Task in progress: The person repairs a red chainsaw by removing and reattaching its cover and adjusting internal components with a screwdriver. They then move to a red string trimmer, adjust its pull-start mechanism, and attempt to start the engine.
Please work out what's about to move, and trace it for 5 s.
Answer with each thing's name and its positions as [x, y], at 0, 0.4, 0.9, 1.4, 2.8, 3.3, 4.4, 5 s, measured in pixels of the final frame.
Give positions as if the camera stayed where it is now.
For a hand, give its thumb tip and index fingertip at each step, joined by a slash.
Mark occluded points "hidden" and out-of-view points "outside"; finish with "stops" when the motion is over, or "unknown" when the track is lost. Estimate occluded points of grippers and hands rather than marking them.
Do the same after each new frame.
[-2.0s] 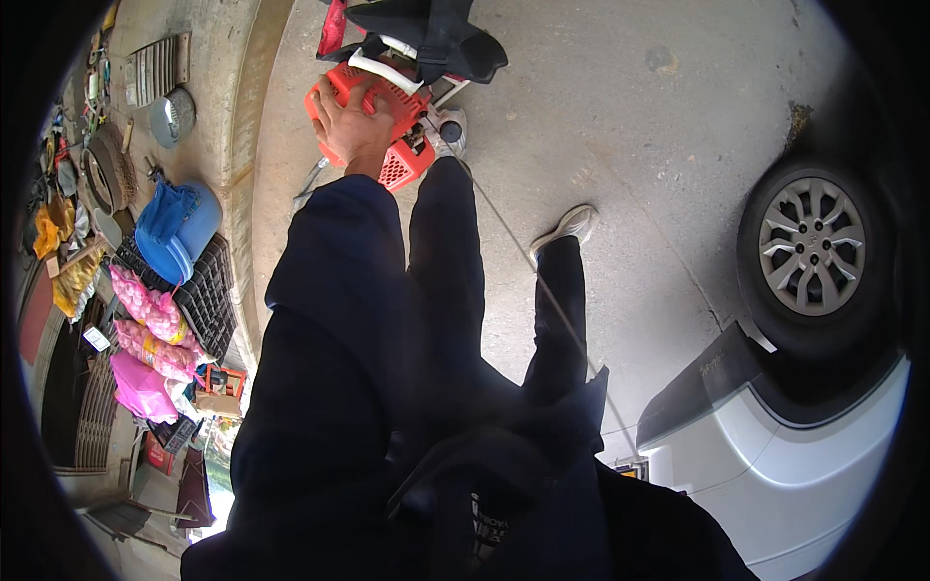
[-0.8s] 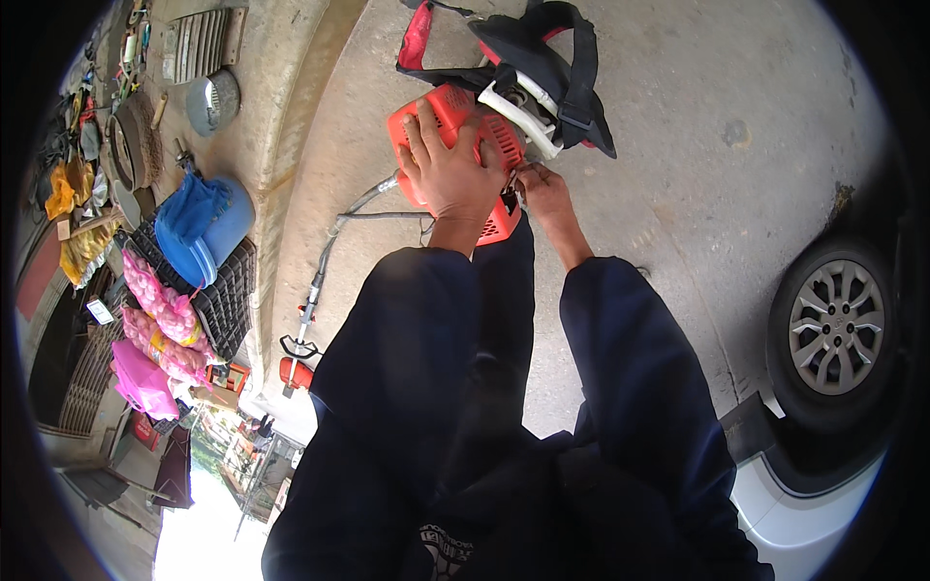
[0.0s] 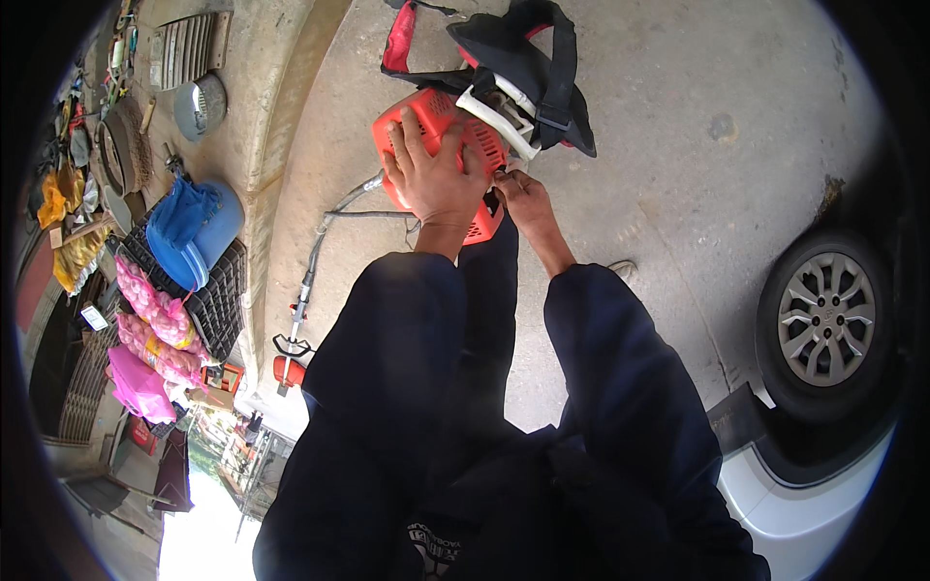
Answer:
black pull-start cord handle: [500, 186] [548, 281] [540, 258] [509, 209] [510, 174] hidden [500, 179] [579, 255]
left hand: [465, 149]/[457, 126] [469, 149]/[460, 128] [470, 154]/[459, 129] [465, 159]/[459, 124] [469, 154]/[464, 129] [456, 134]/[454, 112] [458, 143]/[457, 123] [455, 132]/[458, 110]
right hand: [497, 177]/[497, 195] [545, 275]/[540, 286] [537, 257]/[533, 273] [507, 204]/[501, 220] [505, 169]/[504, 179] [729, 557]/[713, 567] [502, 177]/[501, 192] [581, 250]/[584, 276]

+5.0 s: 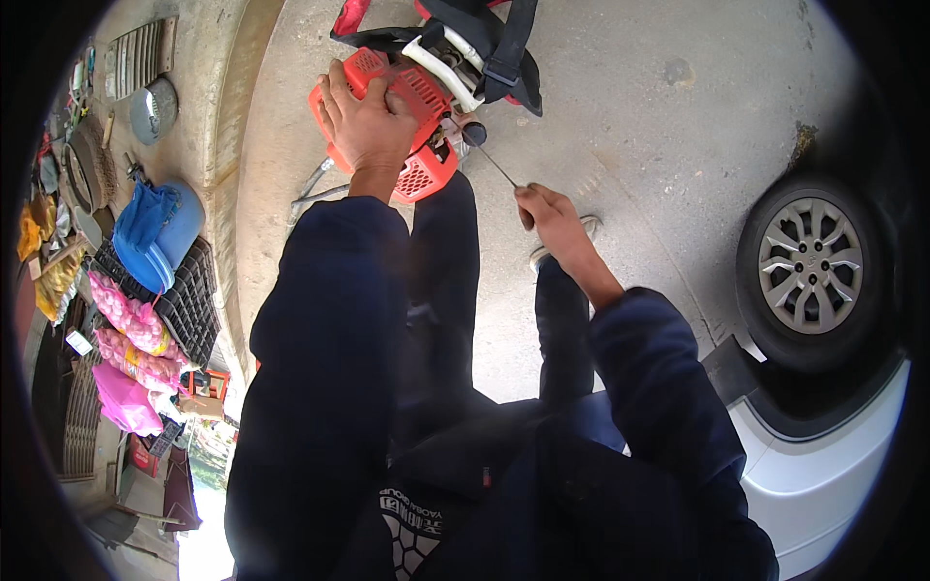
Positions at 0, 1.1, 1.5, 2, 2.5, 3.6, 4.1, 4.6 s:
red backpack string trimmer: [392, 121] [396, 114] [394, 118] [392, 119] [399, 117] [403, 135] [387, 140] [383, 142]
black pull-start cord handle: [525, 202] [706, 468] [478, 142] [462, 155] [643, 316] hidden hidden hidden
right hand: [527, 197]/[533, 224] [712, 445]/[688, 464] [475, 136]/[474, 156] [460, 149]/[460, 169] [642, 301]/[637, 328] [516, 150]/[514, 147] [447, 156]/[422, 159] [449, 157]/[428, 149]

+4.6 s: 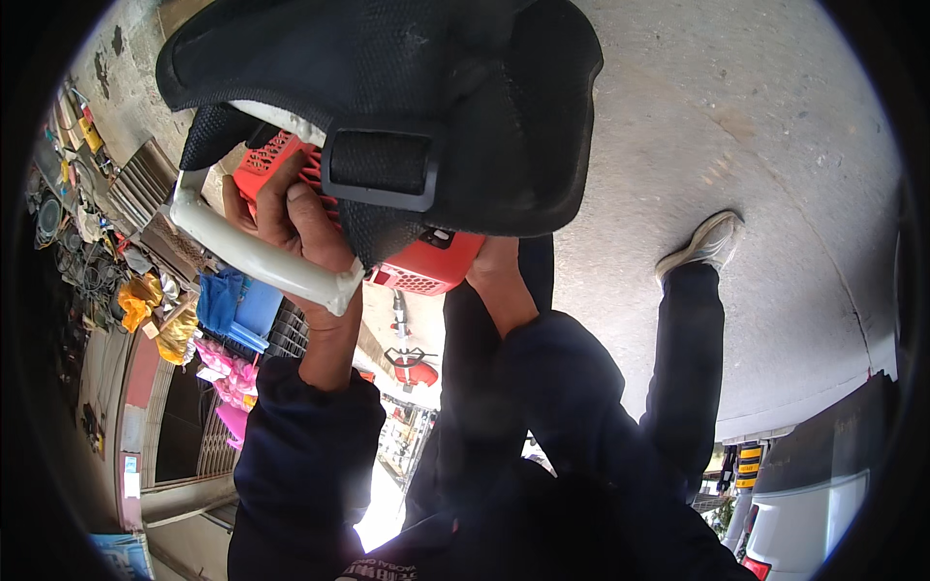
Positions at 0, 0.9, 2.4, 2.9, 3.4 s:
red backpack string trimmer: [363, 218] [365, 213] [349, 173] [321, 178] [292, 189]
left hand: [291, 192]/[293, 157] [322, 186]/[283, 157] [266, 260]/[210, 224] [215, 276]/[182, 226] [236, 290]/[176, 282]
right hand: [492, 183]/[462, 178] [476, 183]/[460, 175] [431, 209]/[409, 195] [410, 252]/[392, 206] [403, 269]/[383, 218]

